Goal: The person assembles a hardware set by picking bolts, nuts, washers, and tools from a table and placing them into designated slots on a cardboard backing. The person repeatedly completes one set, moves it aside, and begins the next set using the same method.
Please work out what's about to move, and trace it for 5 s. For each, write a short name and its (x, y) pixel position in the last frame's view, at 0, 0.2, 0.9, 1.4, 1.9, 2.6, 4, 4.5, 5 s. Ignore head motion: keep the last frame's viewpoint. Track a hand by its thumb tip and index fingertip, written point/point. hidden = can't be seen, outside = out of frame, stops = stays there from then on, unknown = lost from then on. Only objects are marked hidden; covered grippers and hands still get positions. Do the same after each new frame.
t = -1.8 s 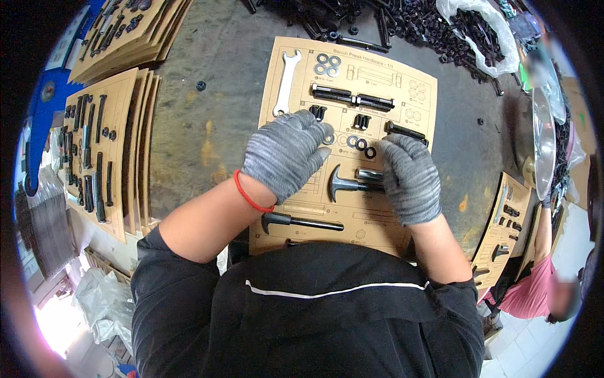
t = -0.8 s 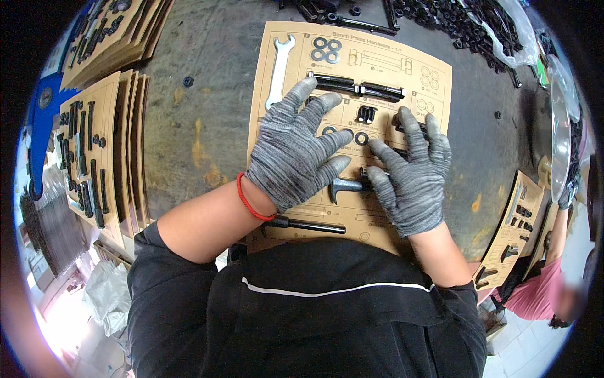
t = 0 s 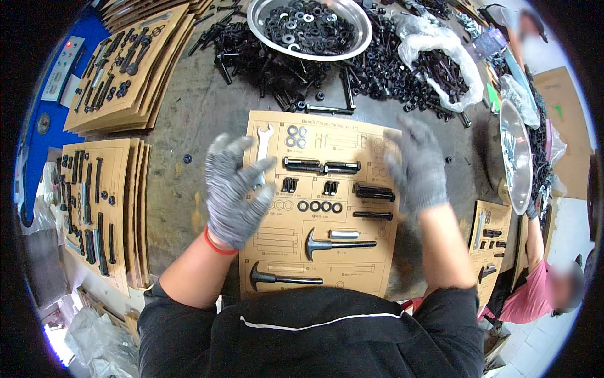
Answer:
large black hex bolt: hidden hidden (358, 126) (336, 141) (336, 141) (344, 141) stops
left hand: (272, 187)/(270, 163) (256, 156)/(252, 140) (259, 154)/(255, 136) (258, 155)/(253, 140) (258, 156)/(255, 139) (327, 153)/(319, 133) (233, 73)/(221, 69) (203, 36)/(194, 36) (210, 52)/(211, 45)
right hand: (390, 156)/(390, 136) (388, 76)/(395, 68) (386, 134)/(387, 128) (382, 95)/(384, 84) (390, 28)/(396, 31) (366, 129)/(363, 112) (410, 162)/(409, 157) stops

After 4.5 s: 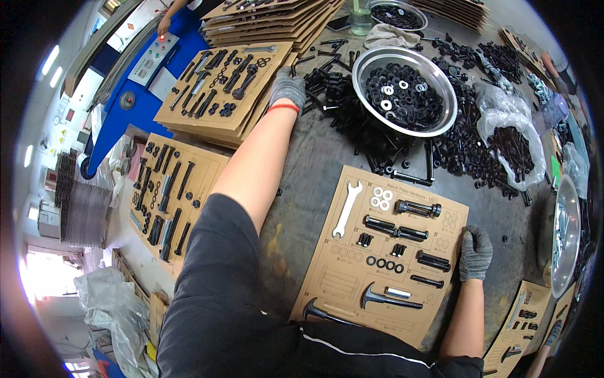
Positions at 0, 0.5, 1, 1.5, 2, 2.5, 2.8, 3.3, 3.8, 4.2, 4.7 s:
bunch of long black bolts: hidden hidden hidden (304, 117) (310, 114) (305, 139) (280, 226) (266, 244) (265, 254) (308, 264) (339, 279)
left hand: (298, 81)/(289, 78) (302, 97)/(303, 89) (297, 103)/(290, 101) (301, 110)/(301, 113) (320, 114)/(302, 105) (315, 139)/(307, 142) (290, 231)/(278, 229) (258, 254)/(256, 244) (259, 281)/(252, 268) (292, 283)/(288, 275) (328, 285)/(333, 259)
right hand: (467, 234)/(467, 230) (466, 235)/(466, 231) (463, 232)/(464, 227) (465, 230)/(465, 227) (463, 227)/(464, 224) (465, 226)/(465, 223) (474, 221)/(472, 217) (296, 241)/(290, 226) (277, 232)/(288, 221) (327, 238)/(332, 229) (349, 294)/(354, 286)

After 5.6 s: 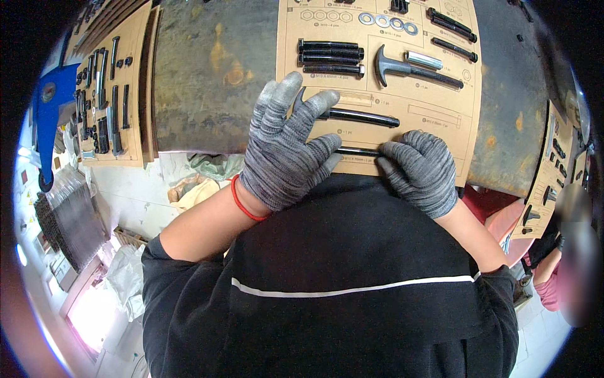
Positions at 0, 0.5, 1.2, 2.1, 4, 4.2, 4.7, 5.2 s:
short black bolt: (359, 151) (344, 165) stops
left hand: (328, 160)/(331, 142) (265, 59)/(238, 27) (246, 30)/(223, 11) (258, 17)/(226, 1) (243, 24)/(218, 9) (279, 36)/(253, 16) (269, 15)/(279, 7) (234, 35)/(229, 31)
right hand: (385, 162)/(388, 148) (499, 121)/(506, 108) unknown

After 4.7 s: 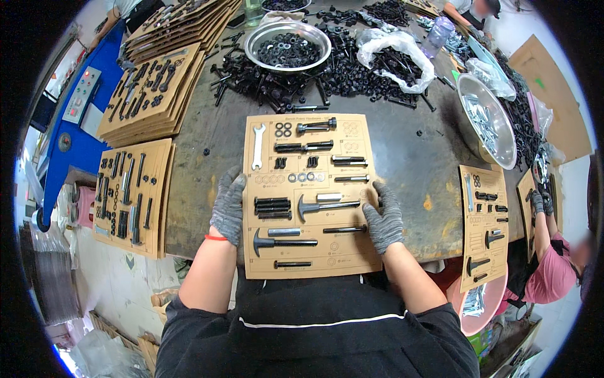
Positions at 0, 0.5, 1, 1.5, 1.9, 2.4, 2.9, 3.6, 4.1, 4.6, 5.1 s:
four black nuts: hidden hidden hidden hidden (383, 137) (383, 137) (377, 138) (373, 134) (372, 140) (328, 127) hidden
left hand: (243, 175)/(249, 166) (223, 181)/(219, 176) (220, 171)/(218, 166) (220, 169)/(218, 166) (217, 166)/(216, 163) (375, 144)/(363, 136) (374, 130)/(361, 127) (371, 145)/(368, 127) (371, 152)/(363, 135) (323, 135)/(321, 118) (356, 136)/(355, 116)
right hand: (365, 205)/(374, 186) (364, 174)/(373, 156) (363, 100)/(380, 88) (372, 111)/(374, 103) (383, 157)/(402, 132) (390, 148)/(394, 142) (388, 150)/(390, 143) (393, 162)/(390, 140) (386, 159)/(386, 149) (359, 155)/(363, 146) (392, 134)/(392, 122)

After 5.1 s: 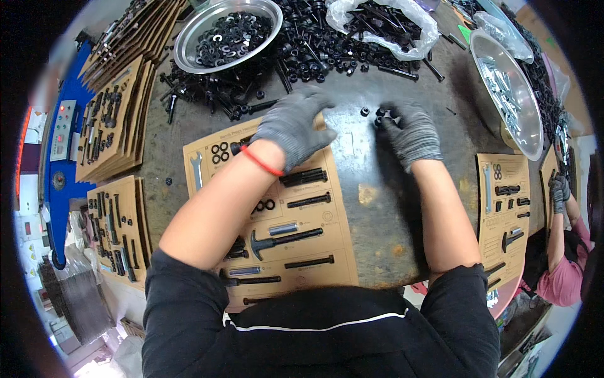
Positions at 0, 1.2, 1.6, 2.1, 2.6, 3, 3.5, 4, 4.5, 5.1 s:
four black nuts: (381, 116) (380, 127) (306, 164) (213, 217) stops
pair of black nuts: hidden hidden hidden hidden hidden hidden (426, 112) (401, 110) (305, 154) (311, 152)
left hand: (332, 134)/(329, 104) (373, 130)/(371, 116) (268, 122)/(264, 106) (216, 220)/(212, 211) (214, 228)/(206, 212) (190, 199)/(185, 190) (185, 193)/(182, 187) stops
right hand: (385, 121)/(385, 104) (384, 138)/(383, 128) (389, 139)/(388, 129) (283, 180)/(275, 169) (240, 210)/(234, 194) (391, 113)/(399, 104) (423, 112)/(428, 106) (405, 109)/(406, 102) (314, 155)/(307, 146) (370, 70)/(374, 64)

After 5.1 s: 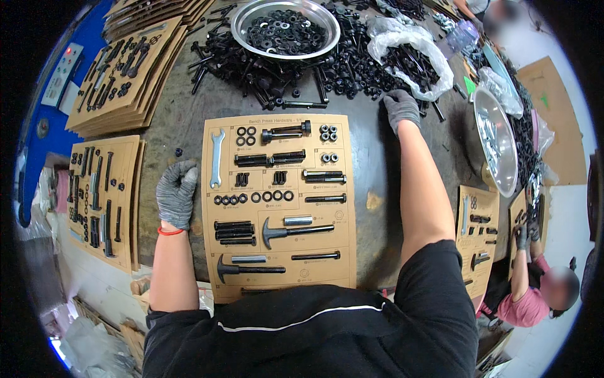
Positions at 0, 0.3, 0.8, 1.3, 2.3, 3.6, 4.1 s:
black nut: hidden hidden hidden (364, 194) (340, 219) stops
black nut: hidden hidden hidden hidden (300, 280) (288, 303) (288, 303)
left hand: (194, 171)/(191, 164) (193, 172)/(190, 165) (193, 172)/(190, 165) (195, 167)/(193, 160) (202, 162)/(200, 159) (210, 312)/(211, 305) (272, 308)/(277, 303)
right hand: (384, 99)/(388, 94) (374, 98)/(380, 90) (373, 97)/(377, 86) (366, 198)/(366, 188) (314, 277)/(314, 267) (339, 114)/(342, 104) (377, 153)/(379, 145)

